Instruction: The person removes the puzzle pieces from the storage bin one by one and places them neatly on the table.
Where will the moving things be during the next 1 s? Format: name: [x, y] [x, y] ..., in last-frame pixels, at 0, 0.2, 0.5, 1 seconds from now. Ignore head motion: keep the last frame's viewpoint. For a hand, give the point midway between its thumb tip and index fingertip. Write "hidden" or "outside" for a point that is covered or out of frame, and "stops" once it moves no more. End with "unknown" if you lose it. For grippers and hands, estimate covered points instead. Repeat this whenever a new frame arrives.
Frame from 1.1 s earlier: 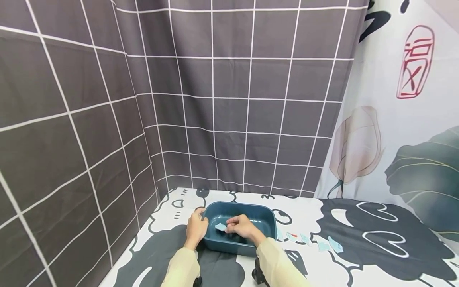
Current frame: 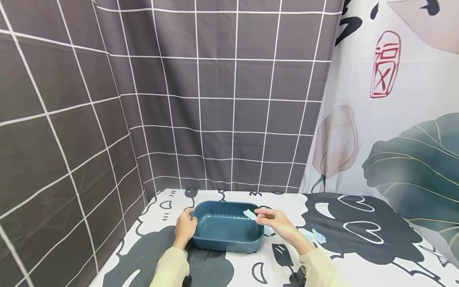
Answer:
light blue puzzle piece: [250, 214] [260, 216] [286, 218] [322, 229]
right hand: [259, 217] [269, 218] [294, 220] [332, 232]

